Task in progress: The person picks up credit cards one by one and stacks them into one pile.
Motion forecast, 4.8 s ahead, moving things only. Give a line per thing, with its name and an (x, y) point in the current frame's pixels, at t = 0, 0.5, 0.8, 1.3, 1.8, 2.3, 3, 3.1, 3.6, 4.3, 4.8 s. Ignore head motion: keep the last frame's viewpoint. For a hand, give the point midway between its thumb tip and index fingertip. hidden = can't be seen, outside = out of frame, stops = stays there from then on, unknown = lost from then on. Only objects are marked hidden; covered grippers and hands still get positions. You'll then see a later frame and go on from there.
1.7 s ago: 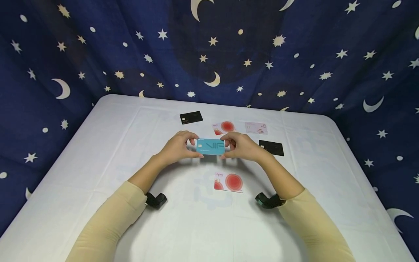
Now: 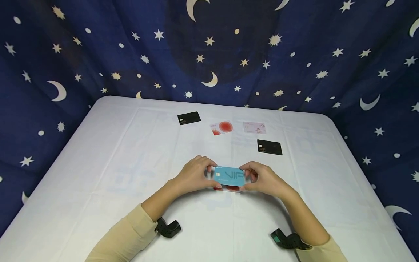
left hand: (225, 178) (223, 182) (224, 183) (224, 182) (225, 181) (227, 169) (248, 158) (251, 157) (262, 153) (267, 147) (266, 148)
right hand: (247, 181) (244, 185) (246, 186) (245, 186) (248, 184) (257, 175) (274, 157) (276, 156) (285, 150) stops

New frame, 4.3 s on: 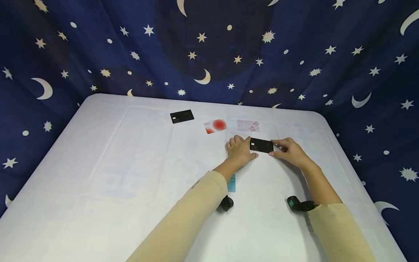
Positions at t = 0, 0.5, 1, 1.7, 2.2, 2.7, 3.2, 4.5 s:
black VIP card: (262, 146) (260, 148) (259, 150) (259, 149) (259, 148) (255, 151) (250, 152) (229, 163)
left hand: (261, 145) (260, 146) (257, 149) (257, 148) (259, 147) (256, 151) (252, 153) (229, 165)
right hand: (279, 147) (278, 150) (276, 150) (277, 151) (274, 148) (270, 152) (266, 155) (246, 166)

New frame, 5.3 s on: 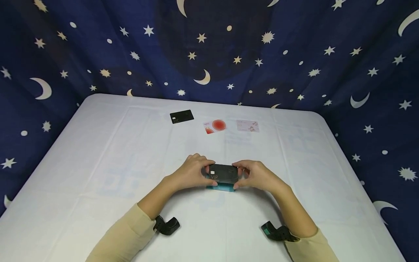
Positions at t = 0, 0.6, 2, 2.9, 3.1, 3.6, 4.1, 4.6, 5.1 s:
left hand: (222, 176) (220, 183) (217, 182) (211, 160) (211, 155) (211, 137) (212, 129) stops
right hand: (239, 178) (238, 185) (238, 185) (242, 163) (242, 158) (238, 145) (235, 134) (229, 124) (227, 125)

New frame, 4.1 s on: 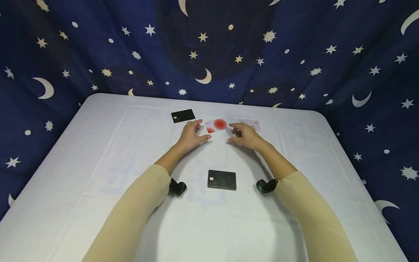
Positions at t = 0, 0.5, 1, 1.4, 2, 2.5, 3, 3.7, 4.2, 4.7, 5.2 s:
white card with red circles: (216, 126) (215, 126) (215, 126) (214, 128) (214, 128) (214, 129) (215, 135) (219, 145) (221, 152) (222, 161) (224, 171)
left hand: (213, 128) (214, 126) (215, 126) (214, 128) (215, 127) (215, 129) (215, 135) (218, 145) (220, 153) (220, 162) (221, 172)
right hand: (236, 133) (231, 124) (228, 124) (229, 126) (230, 126) (229, 130) (230, 137) (235, 147) (238, 155) (239, 165) (241, 175)

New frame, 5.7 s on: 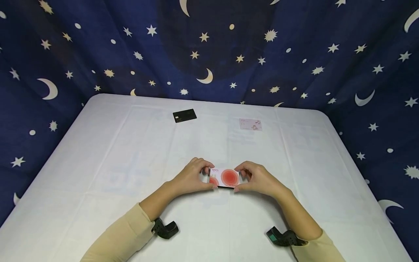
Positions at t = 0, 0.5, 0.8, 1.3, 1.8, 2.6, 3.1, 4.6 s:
left hand: (221, 178) (221, 179) (221, 180) (220, 180) (221, 180) (220, 179) (220, 180) (218, 162)
right hand: (242, 183) (241, 184) (241, 184) (241, 183) (241, 183) (241, 184) (241, 184) (249, 165)

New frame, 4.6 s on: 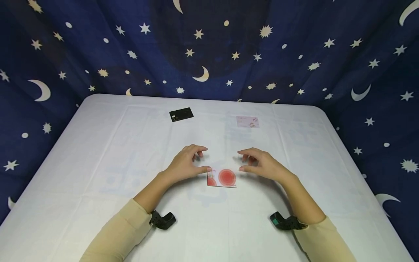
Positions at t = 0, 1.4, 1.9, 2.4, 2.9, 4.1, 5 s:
pale pink floral card: (247, 122) (247, 122) (247, 122) (247, 122) (245, 123) (240, 127) (240, 128)
left hand: (216, 160) (239, 127) (246, 122) (246, 124) (245, 125) (239, 125) (237, 127)
right hand: (247, 163) (260, 128) (264, 122) (262, 122) (261, 124) (258, 127) (258, 128)

